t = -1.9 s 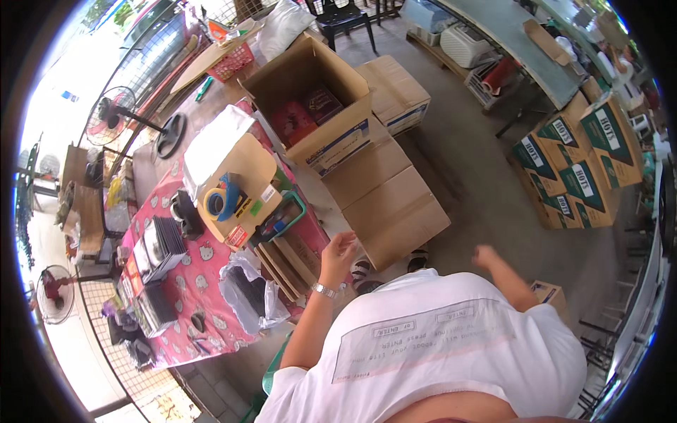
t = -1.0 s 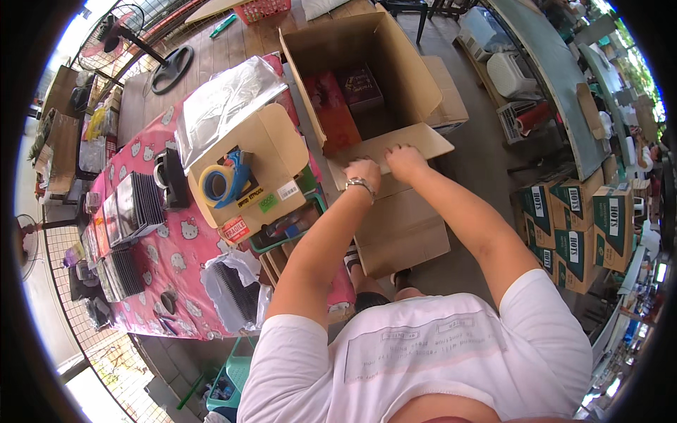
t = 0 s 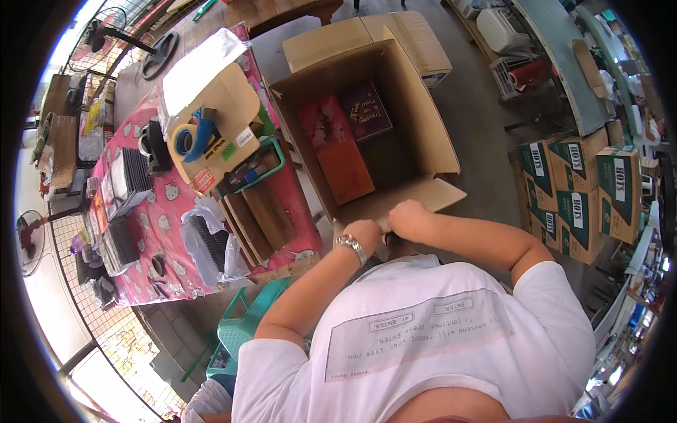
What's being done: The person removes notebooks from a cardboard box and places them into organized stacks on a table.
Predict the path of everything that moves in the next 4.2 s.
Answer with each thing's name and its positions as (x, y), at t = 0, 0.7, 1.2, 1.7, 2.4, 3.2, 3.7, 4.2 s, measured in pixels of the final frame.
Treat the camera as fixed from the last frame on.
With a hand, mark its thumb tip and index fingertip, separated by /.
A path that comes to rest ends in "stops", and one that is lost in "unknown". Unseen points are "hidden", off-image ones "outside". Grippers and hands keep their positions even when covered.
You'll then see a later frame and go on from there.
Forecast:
large open cardboard box: (365, 140) (372, 169) (375, 165) (368, 163) (360, 154) (358, 141) stops
stack of orange notebooks: (346, 172) (346, 172) (346, 172) (346, 172) (345, 178) (317, 203) (239, 322) (174, 305)
left hand: (372, 235)/(370, 239) (330, 231)/(335, 208) (330, 240)/(337, 218) (331, 239)/(342, 217) (325, 237)/(335, 219) (320, 264)/(349, 219) (255, 304)/(263, 271) (187, 317)/(183, 301)
right hand: (400, 227)/(402, 225) (369, 167)/(371, 163) (376, 151)/(385, 142) (354, 195)/(357, 195) (336, 210)/(341, 207) (377, 189)/(370, 161) (318, 304)/(274, 257) (194, 289)/(189, 270)

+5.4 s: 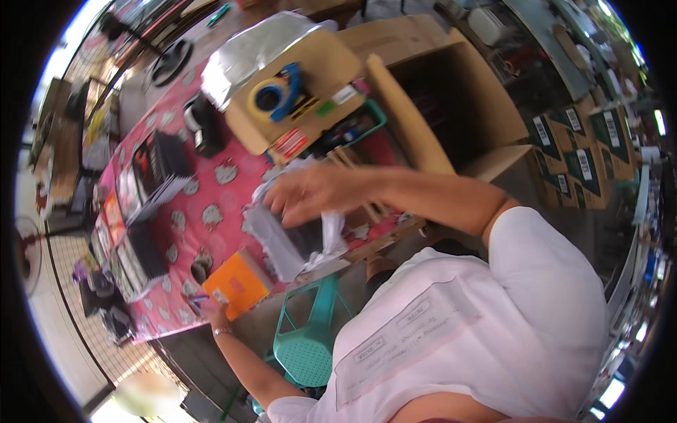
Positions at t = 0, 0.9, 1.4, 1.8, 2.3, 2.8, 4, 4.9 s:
stack of orange notebooks: hidden (407, 176) (407, 172) (440, 154) (449, 252) (277, 334) (234, 287) (234, 287)
left hand: (222, 302)/(203, 298) (416, 250)/(404, 219) (417, 241)/(407, 210) (424, 231)/(409, 202) (413, 281)/(435, 258) (260, 374)/(255, 349) (205, 297)/(190, 311) (357, 314)/(345, 312)
right hand: (290, 222)/(273, 206) (407, 169)/(408, 173) (410, 163)/(411, 167) (439, 148)/(440, 147) (463, 241)/(437, 216) (265, 309)/(262, 313) (421, 105)/(415, 99) (389, 141)/(387, 143)

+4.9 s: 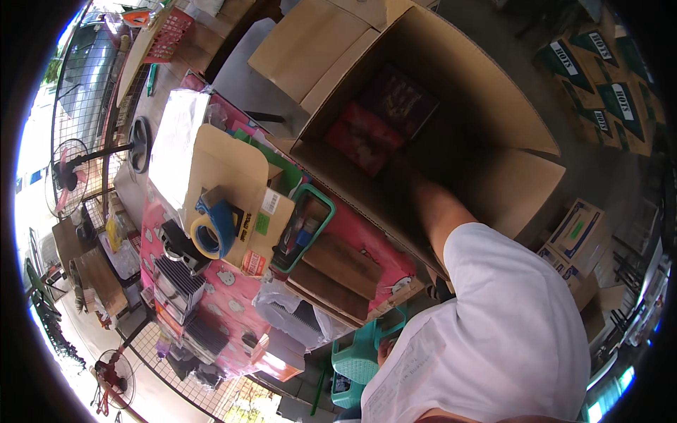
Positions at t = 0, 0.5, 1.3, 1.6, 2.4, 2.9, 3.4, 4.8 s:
stack of pink notebooks: (365, 137) (362, 128) (391, 195) (318, 386) (273, 355) (277, 372) stops
stack of pink notebooks: hidden hidden hidden hidden hidden (366, 136) (366, 136) (414, 159)
left hand: (386, 345)/(377, 342) (392, 341)/(390, 337) (326, 351)/(368, 343) (286, 391)/(295, 371) (263, 372)/(248, 371) (333, 351)/(313, 345) (361, 361)/(354, 357) (356, 374)/(351, 356)
right hand: (374, 152)/(375, 150) (348, 149)/(351, 146) (434, 264)/(444, 218) (347, 386)/(347, 399) (366, 152)/(374, 104) (402, 143)/(403, 145) (360, 153)/(362, 154) (446, 205)/(455, 160)

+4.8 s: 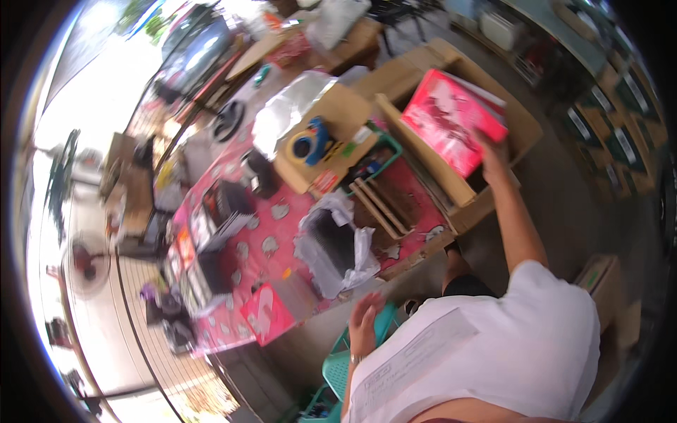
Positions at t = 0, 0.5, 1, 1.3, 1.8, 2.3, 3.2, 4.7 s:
stack of pink notebooks: (453, 119) (298, 341) (234, 387) (233, 330) (262, 302) (273, 302) (273, 307) (247, 329)
blue-handled pliers: (253, 321) (253, 321) (253, 321) (253, 321) (253, 321) (253, 321) (253, 321) (290, 370)
single pink notebook: hidden hidden hidden (230, 321) (259, 299) (268, 303) (268, 308) (242, 328)
left hand: (374, 311)/(373, 295) (296, 381)/(295, 339) (258, 399)/(241, 398) (253, 348)/(237, 356) (323, 357)/(305, 359) (352, 349)/(344, 348) (340, 345)/(341, 343) (282, 364)/(281, 362)
right hand: (468, 133)/(474, 121) (352, 377)/(337, 332) (289, 362)/(291, 353) (235, 316)/(242, 306) (271, 304)/(271, 269) (277, 304)/(277, 272) (280, 308)/(281, 274) (301, 374)/(291, 356)

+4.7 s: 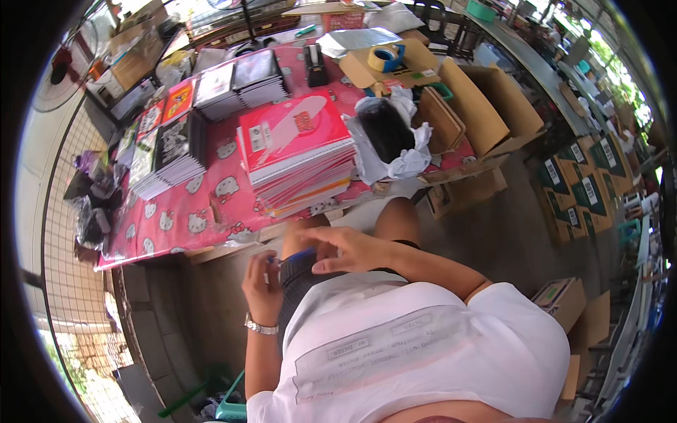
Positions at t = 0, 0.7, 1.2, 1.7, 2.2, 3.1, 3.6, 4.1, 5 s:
blue-handled pliers: (294, 258) (443, 159) (434, 150) (444, 150) stops
dark green rubber pad: hidden hidden hidden (206, 203) (360, 200) (368, 152) stops
single pink notebook: (294, 130) (294, 130) (294, 130) (294, 130) (294, 130) (279, 122) (261, 95) (267, 101) (265, 102)
left hand: (270, 260)/(271, 253) (231, 193)/(231, 190) (260, 176)/(253, 163) (202, 197)/(199, 191) (346, 201)/(346, 186) (301, 166)/(302, 138) (263, 107)/(276, 93) (292, 97)/(293, 78) (308, 95)/(305, 86)
right hand: (316, 267)/(303, 236) (444, 169)/(444, 163) (434, 172)/(437, 162) (357, 205)/(341, 187) (345, 178)/(336, 166) (384, 139)/(384, 136) (405, 100)/(407, 101) (329, 105)/(328, 78) (345, 80)/(326, 75)

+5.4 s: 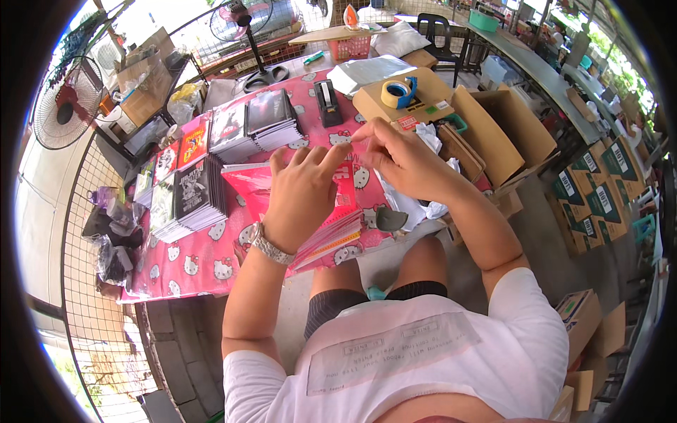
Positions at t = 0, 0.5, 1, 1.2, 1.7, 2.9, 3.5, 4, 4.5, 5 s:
dark green rubber pad: (390, 219) (383, 218) (374, 124) (361, 135) (368, 143) (375, 135) (333, 143) (339, 135) (325, 143) (308, 130)
single pink notebook: (291, 188) (295, 189) (307, 170) (308, 171) (306, 178) (298, 186) (304, 188) (312, 183) (329, 183) (330, 187)
black spiral binding coil: (379, 167) (366, 185) (410, 161) (403, 151) (432, 177) (412, 170) (395, 170) (386, 159) (370, 153) (372, 159)
left hand: (332, 174)/(343, 150) (340, 178)/(340, 168) (356, 155)/(354, 128) (363, 164)/(358, 122) (340, 179)/(317, 162) (344, 181)/(321, 164) (310, 182)/(290, 164) (281, 172)/(266, 157) (294, 169)/(273, 158) (290, 172)/(278, 165)
right hand: (366, 161)/(360, 136) (375, 227)/(386, 210) (380, 122)/(370, 109) (380, 120)/(345, 109) (395, 146)/(352, 133) (387, 148)/(337, 138) (362, 152)/(320, 142) (370, 134)/(318, 122) (346, 140)/(305, 134) (342, 118)/(296, 119)

